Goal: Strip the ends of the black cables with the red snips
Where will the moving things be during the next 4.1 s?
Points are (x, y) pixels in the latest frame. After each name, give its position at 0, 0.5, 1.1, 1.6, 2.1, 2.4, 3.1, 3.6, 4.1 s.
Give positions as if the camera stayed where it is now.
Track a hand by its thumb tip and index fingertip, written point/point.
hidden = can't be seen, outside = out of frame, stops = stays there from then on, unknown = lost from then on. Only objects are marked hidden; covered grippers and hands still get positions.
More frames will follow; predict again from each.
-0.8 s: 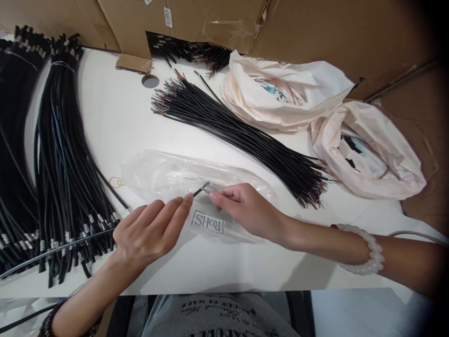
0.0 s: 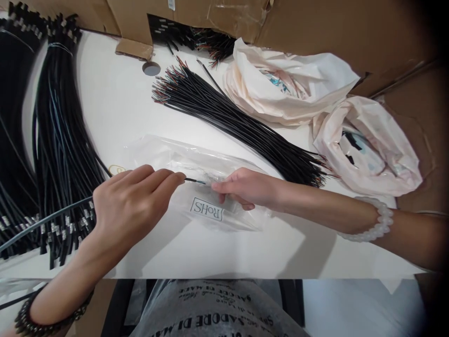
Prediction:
single black cable: (90, 198) (93, 183) (98, 173) (97, 172) (96, 171) (96, 171) (98, 168) (87, 158) (42, 163)
left hand: (167, 179)/(181, 178) (163, 173)/(183, 180) (168, 172)/(180, 178) (181, 170)/(179, 178) (185, 167)/(177, 173) (186, 169)/(176, 172) (182, 171)/(176, 177) (176, 172)/(169, 183) (182, 165)/(172, 176)

